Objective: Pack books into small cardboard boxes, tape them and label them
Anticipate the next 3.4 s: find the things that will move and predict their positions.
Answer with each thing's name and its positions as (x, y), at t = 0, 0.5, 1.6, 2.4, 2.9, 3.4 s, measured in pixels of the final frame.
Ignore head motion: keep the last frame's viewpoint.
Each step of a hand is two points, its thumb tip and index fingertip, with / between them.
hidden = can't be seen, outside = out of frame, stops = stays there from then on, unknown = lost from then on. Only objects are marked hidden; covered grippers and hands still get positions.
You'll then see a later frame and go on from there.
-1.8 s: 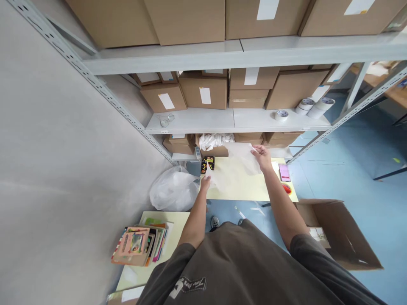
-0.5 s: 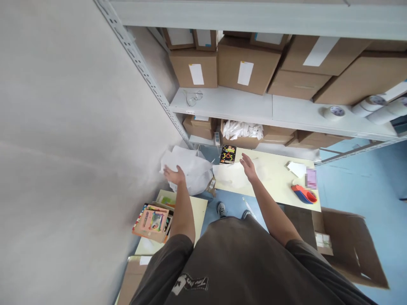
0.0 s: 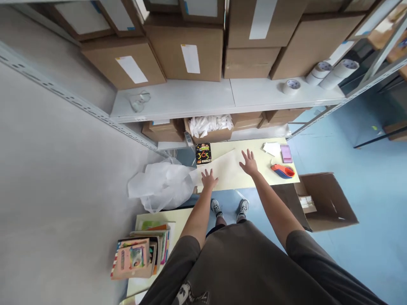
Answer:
black 365 book: (203, 153) (203, 153) (194, 156) (223, 167) (223, 169) (216, 170)
white foam wrapping sheet: (223, 169) (238, 172) (249, 167) (249, 167) (249, 167) (241, 166)
left hand: (217, 178)/(211, 169) (235, 177)/(232, 166) unknown
right hand: (238, 163)/(240, 151) (245, 172)/(248, 162) (201, 168)/(200, 158) (229, 172)/(230, 170) (230, 182)/(227, 172) (224, 182)/(221, 173)

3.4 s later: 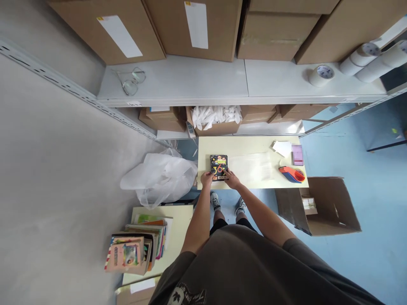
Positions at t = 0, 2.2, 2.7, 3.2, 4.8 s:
black 365 book: (219, 167) (226, 171) (226, 171) (235, 172) (206, 149)
white foam wrapping sheet: (247, 167) (233, 174) (232, 173) (238, 171) (207, 149)
left hand: (214, 173)/(212, 172) (222, 175)/(219, 175) (222, 176)/(217, 174) (232, 171)/(230, 171) (200, 155)/(200, 151)

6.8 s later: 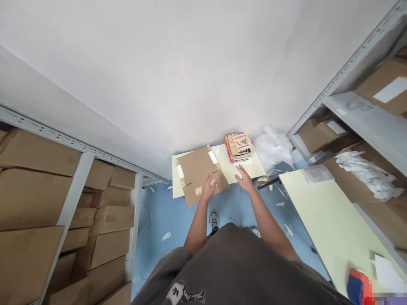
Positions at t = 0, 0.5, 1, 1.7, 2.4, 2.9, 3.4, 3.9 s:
small cardboard box with white labels: (201, 174) (198, 173) (187, 177) (248, 154) (338, 175) (349, 188) (382, 215) (376, 228)
left hand: (217, 180)/(214, 174) (189, 194)/(187, 193) (172, 202)/(171, 200) (219, 191)/(218, 181) (302, 162)/(301, 159) (340, 167)/(337, 167) (395, 220)/(380, 213) (381, 184)/(369, 169)
right hand: (235, 175)/(235, 166) (216, 181)/(218, 176) (212, 185)/(213, 179) (263, 185)/(259, 176) (351, 221)/(352, 218) (356, 231)/(356, 230) (372, 241)/(366, 235) (396, 279)/(383, 272)

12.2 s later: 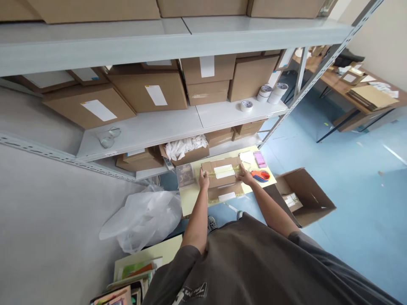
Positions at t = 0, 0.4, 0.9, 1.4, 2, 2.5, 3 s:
small cardboard box with white labels: (224, 177) (224, 176) (223, 176) (225, 175) (227, 179) (229, 180) (230, 182)
orange and blue tape dispenser: (261, 175) (261, 175) (255, 174) (257, 172) (226, 168) stops
left hand: (206, 171)/(201, 167) (205, 171)/(199, 168) (207, 170)/(200, 168) (208, 171)/(201, 169) (209, 170)/(203, 168) (209, 169)/(207, 168) (219, 163)/(218, 165)
right hand: (235, 177)/(239, 163) (249, 171)/(249, 161) (262, 179)/(259, 174) (261, 174)/(261, 172) (229, 171)/(230, 168) (229, 175)/(231, 173) (231, 176)/(231, 173)

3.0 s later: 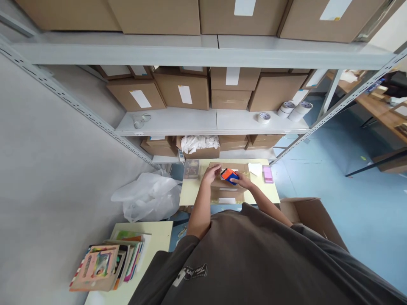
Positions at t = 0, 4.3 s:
small cardboard box with white labels: (228, 186) (227, 166)
orange and blue tape dispenser: (230, 175) (268, 190)
left hand: (221, 165)/(221, 166) (211, 171)/(209, 170)
right hand: (229, 179)/(231, 177) (248, 171)/(248, 170)

